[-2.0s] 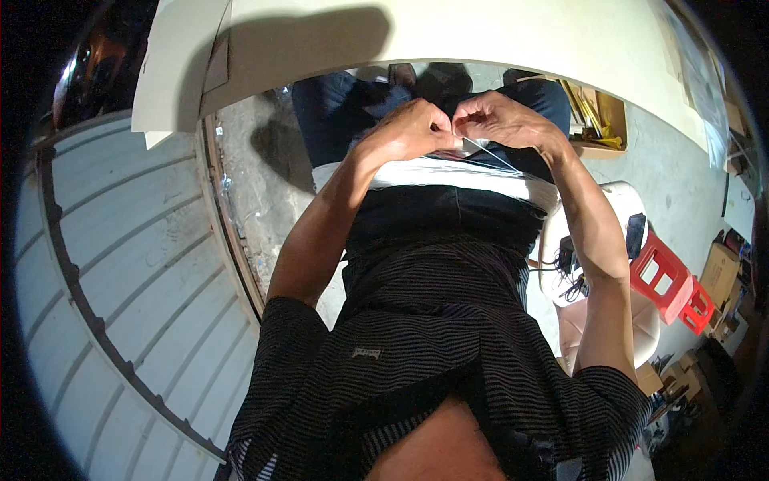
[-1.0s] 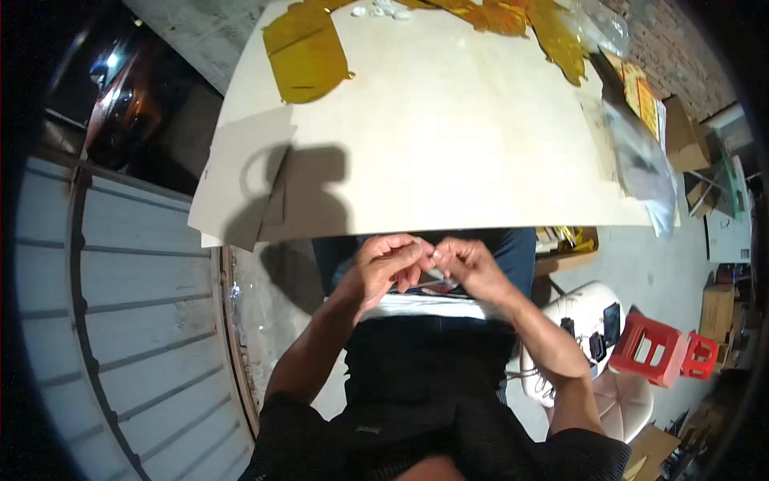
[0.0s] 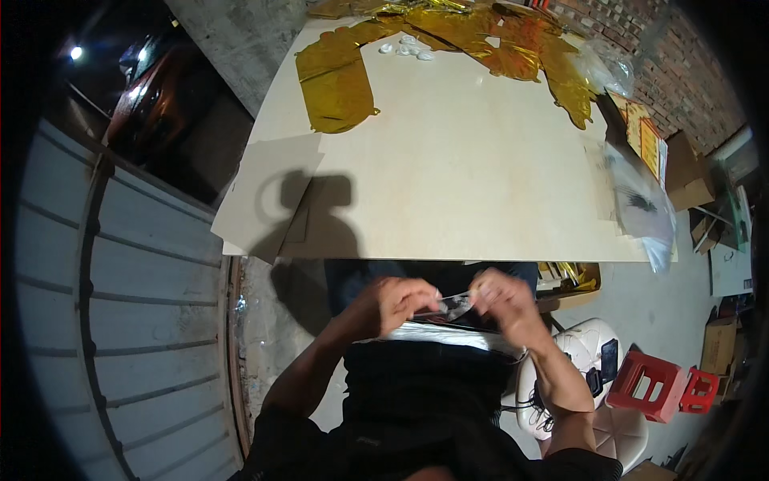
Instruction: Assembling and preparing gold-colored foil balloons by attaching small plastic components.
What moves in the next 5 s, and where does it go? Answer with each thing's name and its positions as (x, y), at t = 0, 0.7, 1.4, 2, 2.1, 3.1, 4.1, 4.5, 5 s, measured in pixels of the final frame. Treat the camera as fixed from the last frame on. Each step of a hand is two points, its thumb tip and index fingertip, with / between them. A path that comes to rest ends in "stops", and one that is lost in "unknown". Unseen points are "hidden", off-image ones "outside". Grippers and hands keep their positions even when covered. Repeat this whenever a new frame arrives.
white ribbon strand: (447, 299) (462, 318) (464, 289) (459, 279) (458, 285) (457, 302) (460, 299) (445, 317) hidden
left hand: (428, 302)/(443, 299) (442, 322)/(463, 313) (444, 311)/(469, 298) (447, 289)/(466, 272) (447, 299)/(466, 287) (451, 308)/(459, 306) (454, 300)/(459, 307) (451, 296)/(449, 299) (404, 248)/(396, 212)
right hand: (478, 295)/(473, 306) (475, 306)/(475, 311) (471, 327)/(461, 329) (466, 324)/(461, 330) (473, 314)/(467, 323) (467, 292)/(463, 307) (464, 312)/(467, 295) (454, 312)/(460, 308) (436, 260)/(443, 252)

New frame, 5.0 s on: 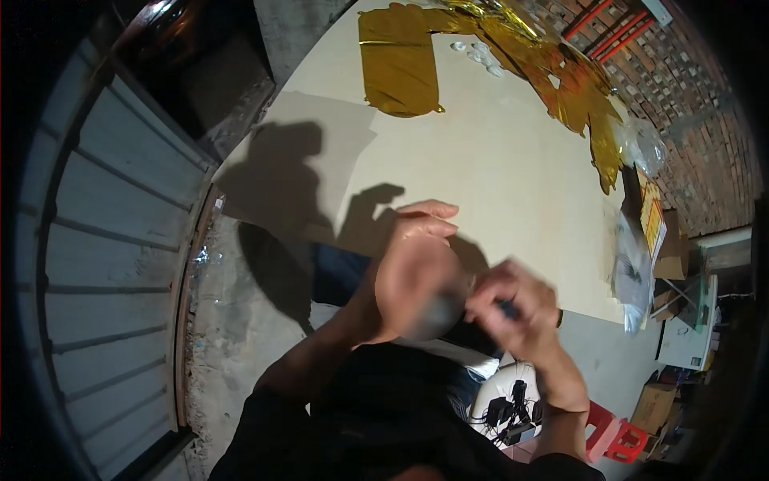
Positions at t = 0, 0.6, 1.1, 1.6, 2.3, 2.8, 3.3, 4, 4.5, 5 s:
white ribbon strand: hidden hidden hidden hidden hidden (440, 310) (426, 310) (446, 304) (456, 322) (449, 306)
left hand: (448, 271)/(453, 233) (430, 211)/(434, 188) (426, 201)/(429, 184) (414, 214)/(425, 203) (406, 316)/(405, 311) (431, 305)/(426, 311) (419, 298)/(420, 302) (437, 315)/(452, 311) (433, 323)/(446, 326) (443, 317)/(460, 313)
right hand: (471, 288)/(481, 283) (471, 22)/(468, 25) (513, 5)/(506, 5) (509, 321)/(498, 310) (426, 328)/(425, 324) (448, 298)/(427, 294) (436, 325)/(425, 327) (453, 323)/(447, 333) (460, 339)/(456, 343) (449, 347)/(444, 350)

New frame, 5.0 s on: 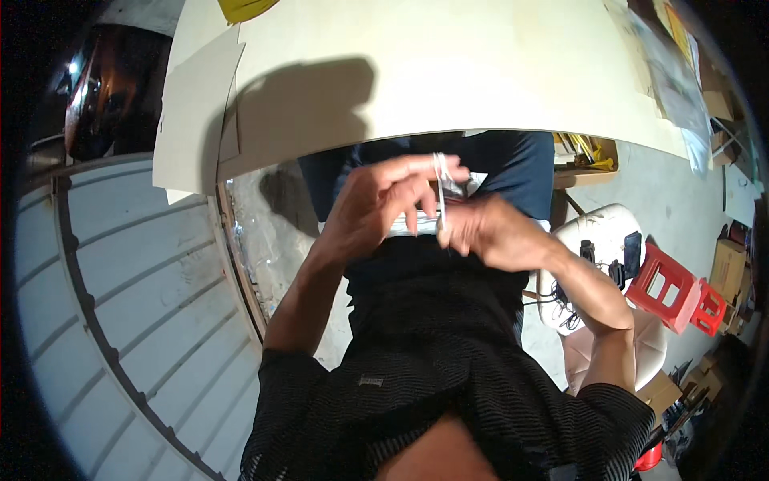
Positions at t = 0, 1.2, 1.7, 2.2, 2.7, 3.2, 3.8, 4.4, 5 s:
white ribbon strand: (440, 171) (437, 158) (446, 176) (455, 160) (454, 169) (449, 180) (461, 217) outside hidden
left hand: (428, 189)/(454, 177) (421, 172)/(444, 166) (431, 191)/(447, 176) (445, 198)/(456, 161) (447, 196)/(461, 165) (448, 193)/(455, 188) (461, 215)/(454, 210) (381, 80)/(368, 72) (369, 83)/(357, 78)
right hand: (464, 224)/(456, 229) (455, 212)/(452, 226) (462, 180)/(460, 199) (453, 194)/(456, 204) (460, 186)/(447, 200) (475, 174)/(474, 158) (468, 210)/(469, 208) unknown

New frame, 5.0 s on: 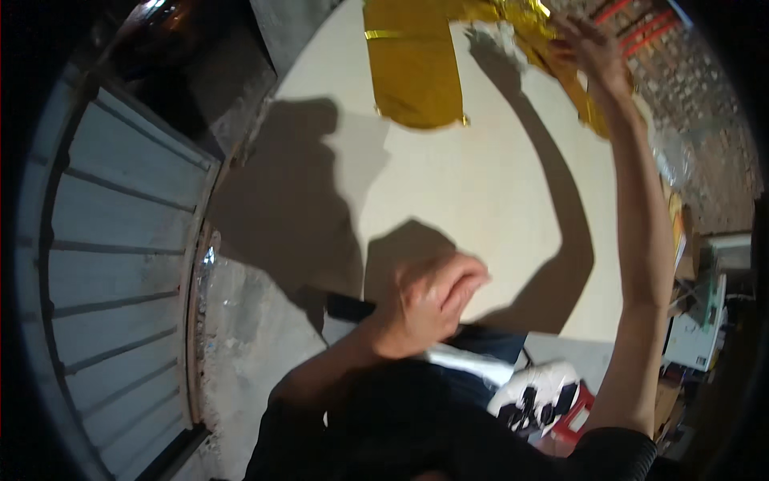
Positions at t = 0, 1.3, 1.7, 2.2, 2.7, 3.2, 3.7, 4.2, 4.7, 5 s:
white ribbon strand: hidden hidden (424, 331) (451, 338) (458, 324) (443, 344) (447, 332) (460, 348) (461, 370) (461, 382)
left hand: (480, 273)/(476, 268) (411, 331)/(412, 328) (412, 324)/(411, 324) (434, 328)/(428, 327) (449, 331)/(448, 333) (435, 335)/(435, 334) (438, 323)/(438, 315) (454, 344)/(460, 352) (454, 366)/(453, 361) (449, 381)/(459, 369)
right hand: (555, 21)/(549, 17) (432, 327)/(431, 325) (434, 336)/(431, 330) (441, 331)/(439, 331) (459, 329)/(451, 327) (454, 349)/(443, 359) (458, 348)/(454, 356) (470, 349)/(466, 356) (478, 372)/(473, 379) (474, 395)/(465, 401)

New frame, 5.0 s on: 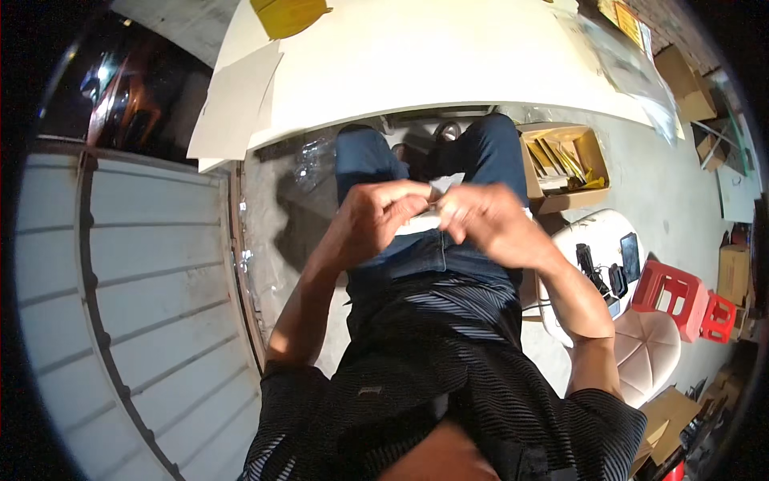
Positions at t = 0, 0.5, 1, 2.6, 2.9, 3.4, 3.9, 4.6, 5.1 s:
white ribbon strand: (434, 201) (437, 206) (446, 213) (500, 94) (495, 74) (454, 81) (434, 67) (404, 47) outside
left hand: (420, 204)/(434, 196) (418, 224)/(439, 211) (428, 209)/(448, 206) (493, 98)/(506, 90) (495, 96)/(492, 62) (444, 70)/(447, 81) (436, 78)/(436, 90) (390, 47)/(380, 47) (385, 57)/(374, 58)
right hand: (450, 206)/(450, 223) (447, 229)/(448, 240) (458, 194)/(454, 210) (504, 88)/(494, 101) (492, 87)/(488, 98) (488, 46)/(481, 46) (439, 82)/(441, 66) (404, 43)/(406, 37) outside

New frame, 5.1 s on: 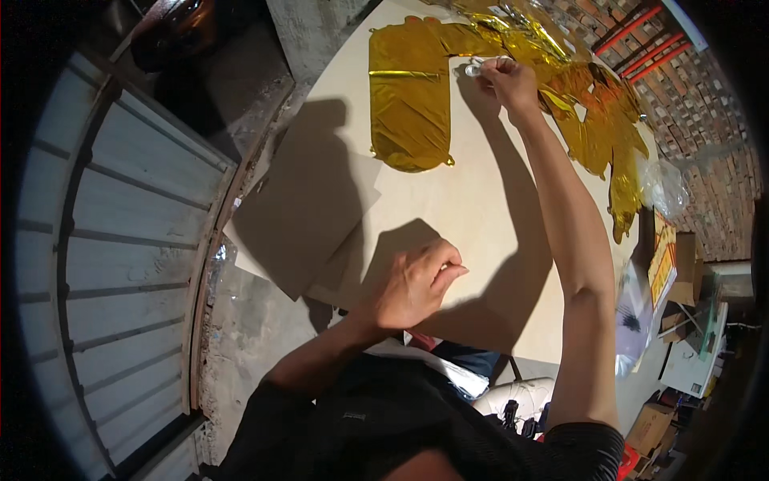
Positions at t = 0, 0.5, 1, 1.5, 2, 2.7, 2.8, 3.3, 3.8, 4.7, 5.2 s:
white ribbon strand: hidden hidden hidden hidden hidden hidden hidden (426, 357) (449, 354) (457, 397) (448, 391)
left hand: (462, 266)/(453, 261) (461, 288)/(466, 278) outside (455, 441)/(474, 433) (411, 334)/(413, 329) (417, 333)/(421, 330) (418, 333)/(421, 330) (420, 336)/(422, 334) (432, 353)/(429, 349) (442, 357)/(445, 357) (439, 371)/(448, 364)
right hand: (481, 64)/(479, 67) (548, 99)/(538, 93) (562, 341)/(559, 329) (512, 361)/(507, 352) (444, 356)/(441, 348) (431, 357)/(433, 352) (431, 357)/(432, 354) (431, 360)/(434, 353) (439, 346)/(437, 342) (447, 362)/(438, 366) (448, 386)/(438, 388)

